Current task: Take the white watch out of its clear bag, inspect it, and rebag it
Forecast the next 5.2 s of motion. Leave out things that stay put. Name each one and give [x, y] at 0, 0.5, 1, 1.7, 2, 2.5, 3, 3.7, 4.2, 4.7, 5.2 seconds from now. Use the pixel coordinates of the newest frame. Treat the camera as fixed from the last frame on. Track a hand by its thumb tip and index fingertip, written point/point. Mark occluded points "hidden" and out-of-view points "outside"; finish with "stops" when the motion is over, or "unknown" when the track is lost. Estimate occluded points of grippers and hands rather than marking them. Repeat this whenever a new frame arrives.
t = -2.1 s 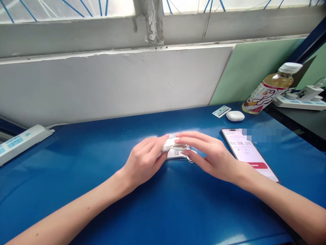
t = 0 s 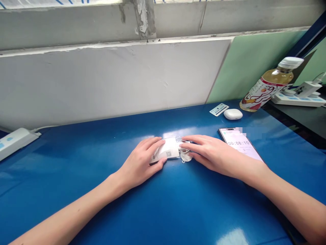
white wristwatch: [181, 144] [180, 145] hidden hidden hidden hidden hidden hidden hidden [179, 148] [174, 150]
clear plastic bag with label and round tag: [167, 149] [166, 148] [166, 148] [168, 148] [168, 149] [168, 149] [169, 149] [173, 153] [173, 156] [177, 151] [175, 157]
left hand: [163, 158]/[166, 142] [163, 156]/[164, 141] [162, 156]/[165, 141] [164, 158]/[169, 141] [166, 161]/[169, 141] [166, 161]/[170, 142] [166, 162]/[171, 142] [164, 163]/[175, 145] [161, 163]/[173, 146] [165, 166]/[161, 132] [171, 178]/[164, 141]
right hand: [193, 152]/[181, 149] [193, 157]/[178, 149] [184, 167]/[178, 151] [187, 156]/[180, 142] [187, 156]/[180, 140] [183, 157]/[174, 147] [180, 158]/[174, 147] [196, 150]/[179, 146] [189, 151]/[181, 150] [192, 143]/[186, 140] [188, 152]/[178, 137]

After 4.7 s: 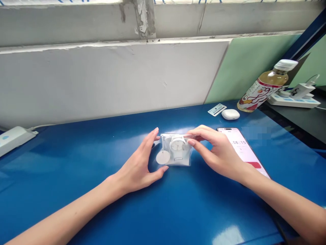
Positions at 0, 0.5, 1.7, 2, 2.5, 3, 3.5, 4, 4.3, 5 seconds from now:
white wristwatch: [177, 146] [172, 149] [169, 144] [170, 144] [172, 143] [172, 145] [172, 144] [173, 144] [172, 146] hidden
clear plastic bag with label and round tag: [176, 150] [174, 156] [170, 151] [171, 150] [168, 146] [167, 148] [167, 147] [168, 147] [168, 146] [167, 144]
left hand: [164, 165]/[159, 131] [170, 177]/[163, 140] [166, 172]/[160, 135] [165, 167]/[161, 134] [163, 161]/[161, 135] [164, 162]/[161, 138] [163, 161]/[160, 137] [163, 159]/[161, 136] [156, 149]/[160, 138] [162, 157]/[156, 135]
right hand: [190, 142]/[184, 139] [186, 151]/[177, 137] [176, 169]/[173, 131] [175, 170]/[174, 133] [178, 144]/[177, 129] [182, 157]/[175, 133] [182, 156]/[174, 133] [182, 156]/[176, 134] [185, 151]/[175, 146] [182, 152]/[177, 131]

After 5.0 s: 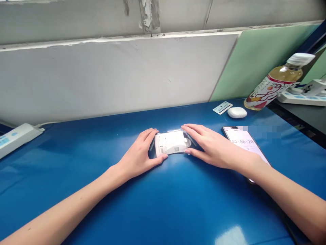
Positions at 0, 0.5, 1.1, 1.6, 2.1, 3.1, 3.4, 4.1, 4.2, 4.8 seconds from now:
clear plastic bag with label and round tag: [171, 142] [172, 145] [174, 149] [173, 149] [173, 149] [169, 148] [169, 150] [168, 148] stops
left hand: [165, 155]/[159, 132] [167, 157]/[160, 132] [168, 163]/[164, 139] [165, 161]/[164, 141] [164, 161]/[164, 141] [167, 158]/[167, 140] [166, 160]/[168, 142] [167, 158]/[165, 137] stops
right hand: [187, 150]/[181, 129] [187, 157]/[187, 129] [188, 146]/[180, 142] [194, 148]/[177, 142] [192, 145]/[178, 142] [185, 153]/[181, 150] [183, 154]/[183, 151] [186, 153]/[182, 143] [186, 153]/[184, 145] [187, 149]/[184, 143]

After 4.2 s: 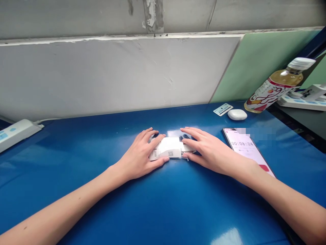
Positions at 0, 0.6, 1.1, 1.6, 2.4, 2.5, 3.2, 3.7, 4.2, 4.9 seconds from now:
white wristwatch: [185, 147] [186, 146] [199, 121] [201, 116] [188, 130] [183, 121] [169, 124] [168, 125] [166, 126] [169, 120]
left hand: [166, 159]/[165, 138] [166, 158]/[165, 138] [165, 158]/[164, 136] [170, 158]/[167, 135] [178, 145]/[186, 156] [183, 149]/[194, 161] [179, 144]/[190, 151] [179, 145]/[187, 157] [179, 147]/[187, 154] [180, 150]/[189, 160]
right hand: [186, 153]/[184, 145] [187, 149]/[184, 143] [207, 122]/[200, 118] [208, 121]/[201, 112] [180, 135]/[182, 136] [171, 126]/[174, 132] [172, 112]/[156, 119] [172, 114]/[155, 119] [169, 111]/[158, 118] [163, 122]/[155, 119]

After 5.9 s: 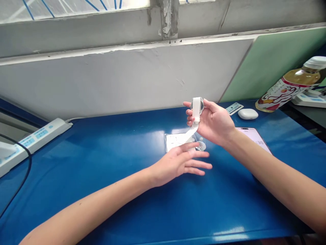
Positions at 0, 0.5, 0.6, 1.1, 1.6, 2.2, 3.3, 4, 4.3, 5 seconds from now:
white wristwatch: [197, 111] [189, 117] [188, 119] [187, 127] [187, 130] [188, 129] [191, 138] [199, 134] [204, 136] [200, 140]
left hand: [199, 150]/[204, 143] [186, 130]/[192, 127] [192, 136]/[193, 130] [199, 143]/[201, 147] [200, 147]/[205, 153] [195, 144]/[203, 151] [182, 142]/[190, 135] [184, 151]/[186, 136] [181, 147]/[185, 135] [183, 150]/[187, 136]
right hand: [202, 98]/[190, 102] [192, 103]/[187, 110] [190, 105]/[183, 111] [185, 111]/[174, 117] [187, 107]/[172, 119] [191, 105]/[173, 118] [200, 145]/[190, 137] [208, 140]/[199, 134] [213, 143]/[207, 137] [206, 144]/[199, 137]

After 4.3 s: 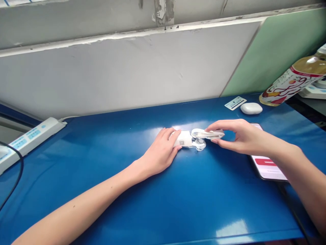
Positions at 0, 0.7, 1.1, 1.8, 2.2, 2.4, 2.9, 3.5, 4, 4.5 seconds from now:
white wristwatch: [203, 134] [198, 139] [194, 139] hidden hidden hidden hidden hidden hidden hidden
left hand: [179, 146]/[182, 133] [181, 149]/[185, 134] [182, 150]/[183, 135] [181, 151]/[184, 136] [183, 156]/[184, 136] [183, 155]/[183, 136] [182, 155]/[183, 137] [181, 154]/[185, 137] [181, 152]/[185, 137] [181, 151]/[185, 136]
right hand: [213, 141]/[206, 135] [205, 142]/[198, 135] [197, 142]/[194, 139] [207, 152]/[190, 132] [209, 141]/[198, 130] [208, 137]/[202, 130] [198, 150]/[191, 139] [199, 145]/[188, 143] [194, 154]/[184, 144] [196, 145]/[186, 141]

